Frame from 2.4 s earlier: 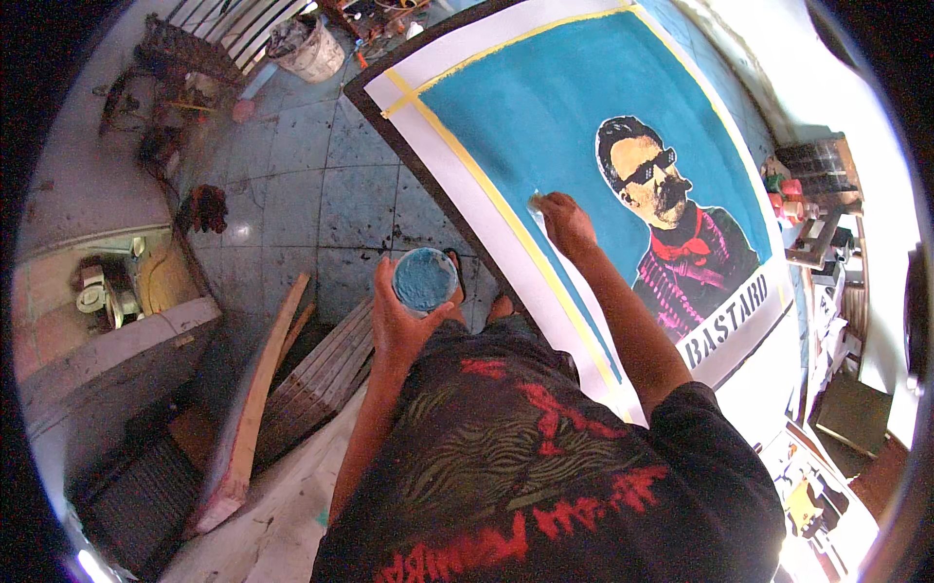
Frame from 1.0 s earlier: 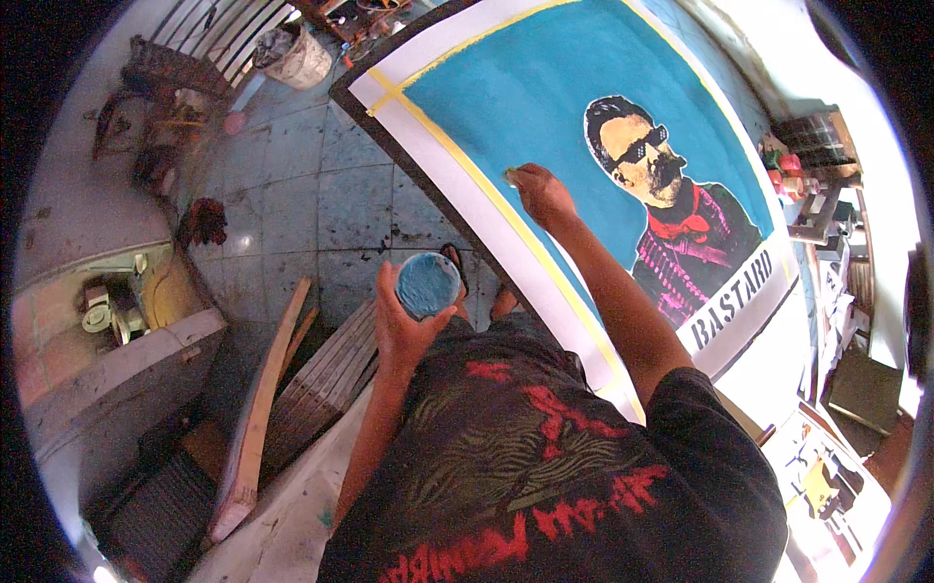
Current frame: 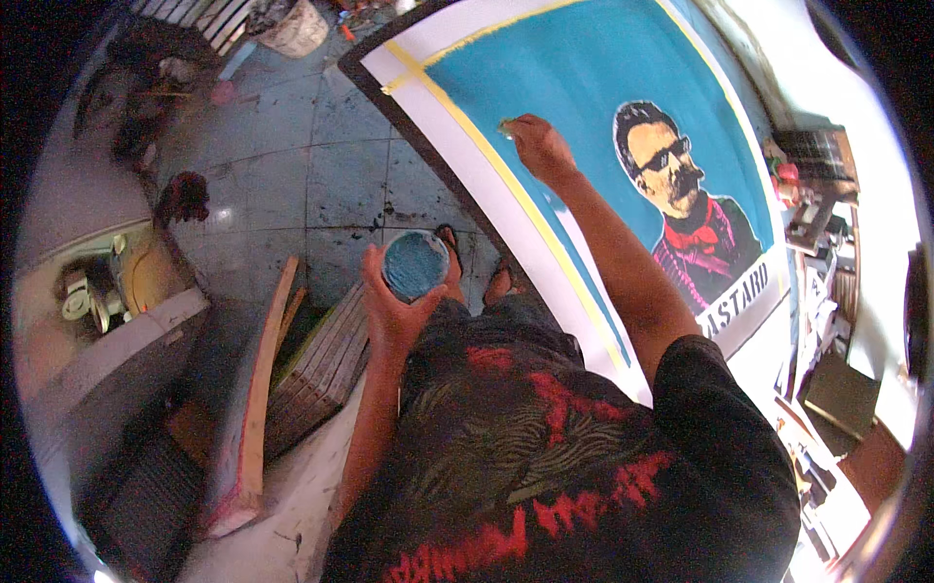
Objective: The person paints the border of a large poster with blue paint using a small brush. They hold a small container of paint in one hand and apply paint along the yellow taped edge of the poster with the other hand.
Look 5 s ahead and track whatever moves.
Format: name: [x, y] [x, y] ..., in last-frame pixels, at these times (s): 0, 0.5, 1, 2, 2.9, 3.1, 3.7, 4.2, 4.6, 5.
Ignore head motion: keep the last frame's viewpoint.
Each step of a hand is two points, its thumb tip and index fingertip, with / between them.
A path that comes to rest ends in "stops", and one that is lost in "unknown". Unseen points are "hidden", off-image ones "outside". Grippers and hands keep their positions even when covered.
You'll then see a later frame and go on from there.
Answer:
small cup of blue paint: [416, 265] [439, 256] [449, 271] [443, 276] [491, 257] [519, 247] [538, 250] [468, 278] stops
small paint sponge: [506, 127] [558, 180] [550, 166] [550, 166] [549, 226] [546, 237] [578, 233] [557, 218] [549, 219] [547, 208]
left hand: [443, 289]/[374, 245] [464, 284]/[399, 227] [470, 297]/[408, 244] [467, 303]/[401, 251] [508, 292]/[457, 226] [533, 283]/[493, 213] [549, 282]/[512, 214] [490, 306]/[429, 253] stops
right hand: [515, 135]/[503, 130] [566, 192]/[553, 183] [556, 182]/[544, 170] [560, 183]/[544, 171] [563, 238]/[557, 226] [560, 254]/[552, 238] [592, 241]/[586, 229] [565, 235]/[553, 221] [558, 236]/[547, 223] [555, 227]/[543, 214]

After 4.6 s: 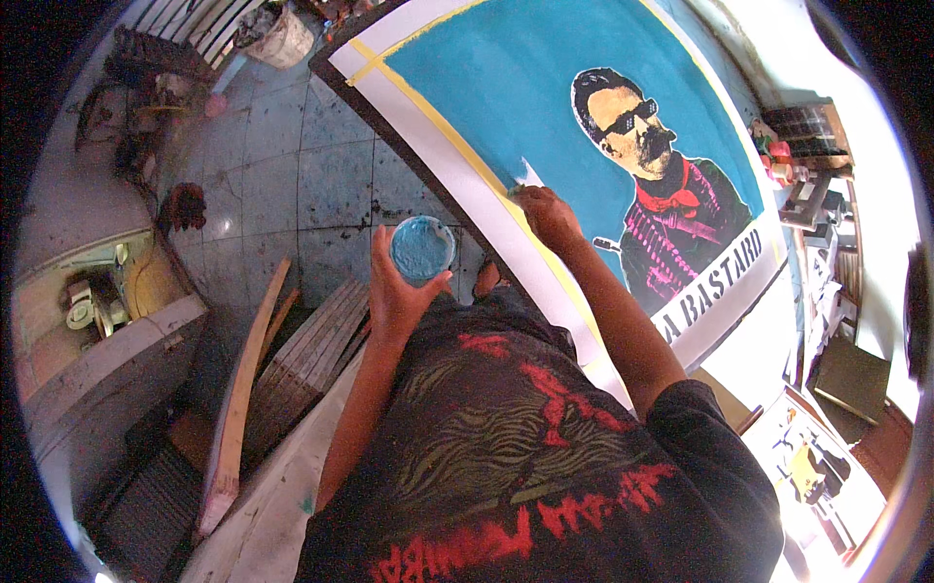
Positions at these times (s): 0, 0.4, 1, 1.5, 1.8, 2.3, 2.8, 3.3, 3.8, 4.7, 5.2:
small cup of blue paint: [422, 249] [421, 247] [412, 248] [402, 242] [394, 239] [387, 230] [380, 227] [371, 220] stops
small paint sponge: [515, 192] [512, 181] [495, 164] [484, 155] [473, 140] [464, 132] [456, 126] [447, 117] [436, 100] [442, 110] [453, 115]
left hand: [449, 276]/[380, 228] [448, 276]/[379, 225] [441, 274]/[369, 228] [432, 269]/[359, 226] [424, 263]/[351, 223] [418, 255]/[344, 217] [411, 249]/[339, 213] [404, 243]/[332, 207] unknown
right hand: [526, 209]/[514, 197] [521, 199]/[509, 188] [506, 183]/[492, 170] [494, 169]/[480, 160] [485, 152]/[471, 142] [475, 143]/[464, 135] [463, 135]/[454, 131] [458, 126]/[446, 120] [446, 105]/[436, 102] [449, 119]/[445, 117] [461, 119]/[453, 117]

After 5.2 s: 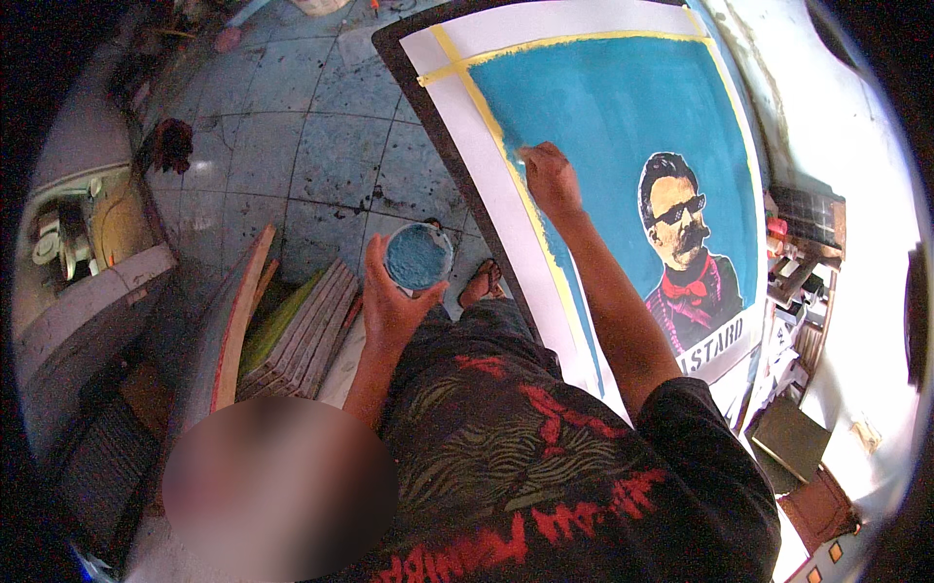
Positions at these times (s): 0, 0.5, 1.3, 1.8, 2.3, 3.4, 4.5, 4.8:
small cup of blue paint: [417, 257] [422, 260] [429, 271] [433, 279] [436, 286] hidden [458, 311] [466, 309]
small paint sponge: [521, 153] [525, 158] [529, 181] [531, 185] [537, 198] [548, 212] [553, 243] [554, 246]
left hand: [443, 286]/[374, 235] [448, 290]/[379, 238] [453, 299]/[385, 248] [456, 306]/[388, 256] [460, 312]/[392, 263] unknown
right hand: [528, 161]/[519, 154] [533, 173]/[521, 163] [534, 194]/[524, 183] [537, 199]/[529, 191] [541, 207]/[535, 199] [552, 228]/[544, 217] [561, 250]/[551, 238] [561, 256]/[551, 246]

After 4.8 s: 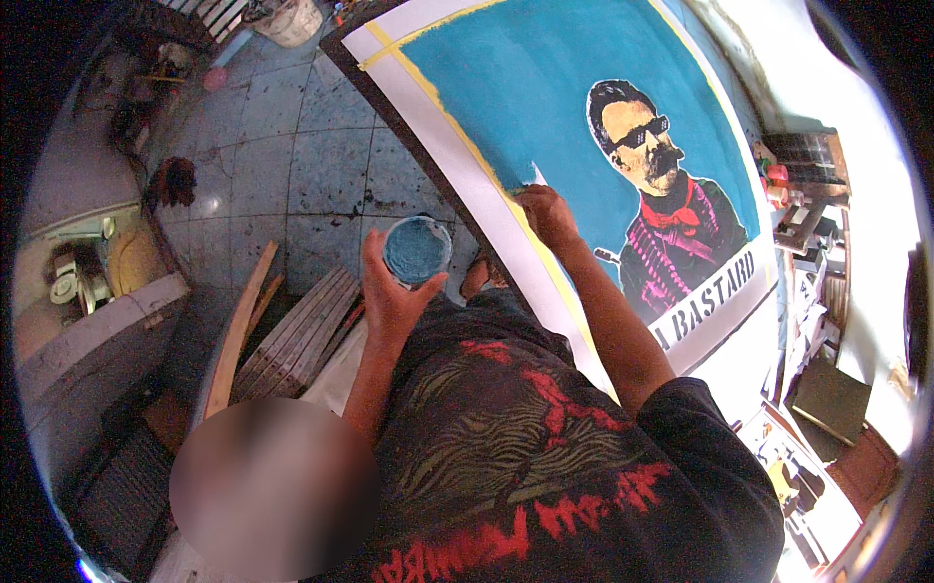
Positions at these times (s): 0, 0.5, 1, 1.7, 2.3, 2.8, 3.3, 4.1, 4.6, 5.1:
small cup of blue paint: [416, 249] [420, 252] [425, 251] [434, 253] [437, 251] [439, 252] [441, 251] [484, 250] [526, 271] [546, 284]
small paint sponge: [517, 194] [525, 204] [527, 202] [526, 208] [528, 214] [535, 228] [540, 234] [648, 247] [593, 288] [562, 269]
left hand: [442, 276]/[374, 229] [447, 277]/[377, 230] [450, 278]/[381, 229] [457, 281]/[392, 228] [460, 279]/[394, 225] [462, 281]/[399, 224] [463, 280]/[399, 225] [494, 285]/[460, 212] [524, 306]/[517, 231] [545, 314]/[541, 242]
right hand: [525, 203]/[515, 195] [529, 215]/[523, 210] [532, 210]/[527, 210] [529, 218]/[522, 213] [535, 221]/[527, 216] [537, 239]/[529, 230] [545, 247]/[537, 240] [659, 259]/[654, 248] [598, 308]/[600, 297] [570, 284]/[567, 274]

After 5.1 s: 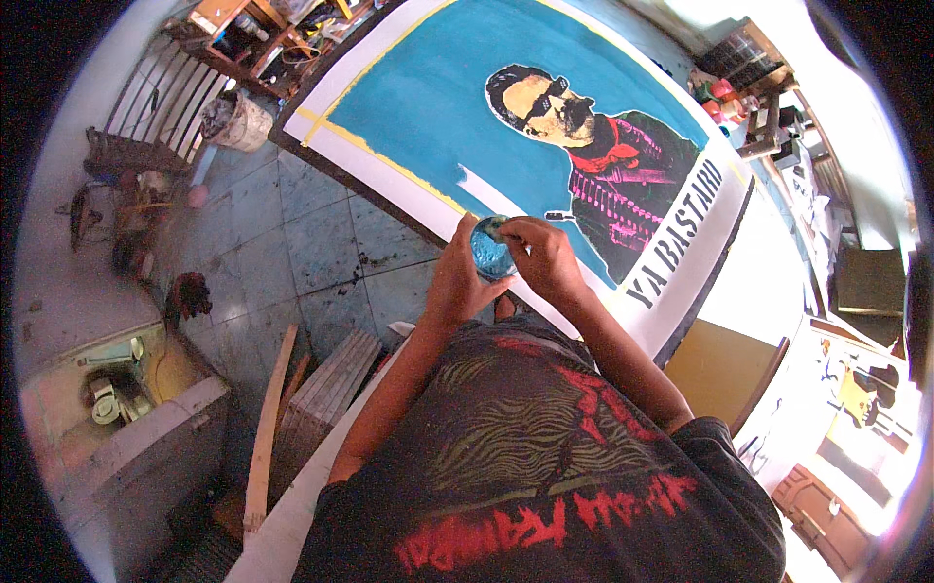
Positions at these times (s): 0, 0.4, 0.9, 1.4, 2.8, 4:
small cup of blue paint: [492, 249] [483, 255] [434, 290] [420, 305] [424, 309] [430, 305]
small paint sponge: [496, 229] [530, 227] [520, 222] [491, 212] [490, 216] [514, 236]
left hand: [508, 278]/[468, 214] [506, 286]/[449, 227] [461, 312]/[395, 276] [453, 320]/[381, 294] [456, 324]/[384, 301] [461, 322]/[394, 300]
right hand: [509, 239]/[503, 231] [544, 228]/[536, 223] [526, 218]/[523, 220] [497, 213]/[486, 210] [502, 221]/[490, 218] [528, 245]/[516, 242]

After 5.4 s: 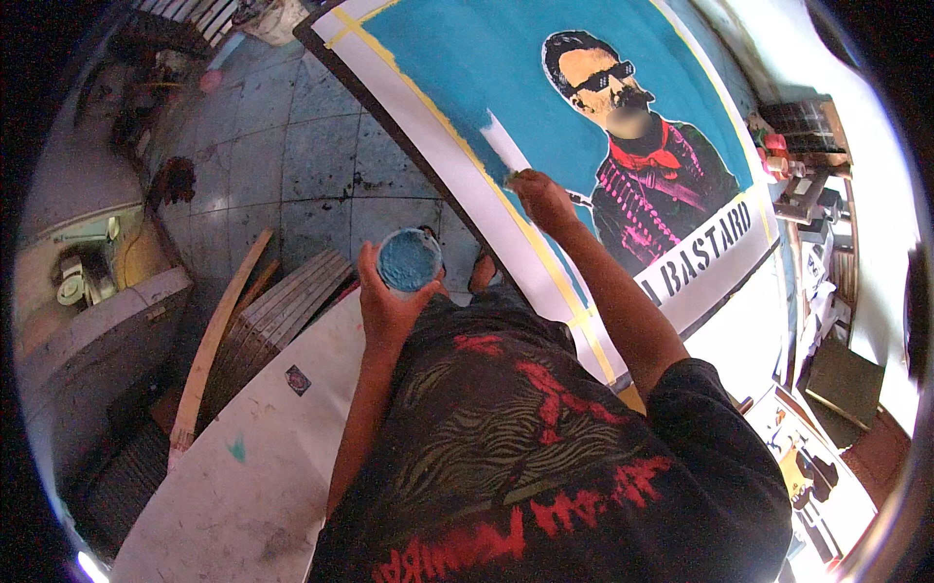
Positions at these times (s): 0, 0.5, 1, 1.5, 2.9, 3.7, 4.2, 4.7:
small cup of blue paint: [409, 259] [404, 263] [405, 260] [414, 256] [424, 260] [434, 264] [436, 231] [442, 242]
small paint sponge: [511, 179] [494, 147] [502, 148] [531, 211] [529, 213] [540, 226] [545, 228] [541, 217]
left hand: [436, 284]/[368, 241] [432, 285]/[364, 246] [434, 285]/[367, 243] [441, 282]/[375, 236] [450, 286]/[386, 237] [455, 292]/[395, 239] [456, 260]/[401, 200] [464, 267]/[405, 211]
right hand: [516, 191]/[507, 181] [497, 162]/[491, 154] [508, 159]/[499, 151] [537, 226]/[528, 215] [538, 225]/[526, 217] [545, 238]/[537, 230] [551, 240]/[541, 233] [550, 230]/[537, 220]

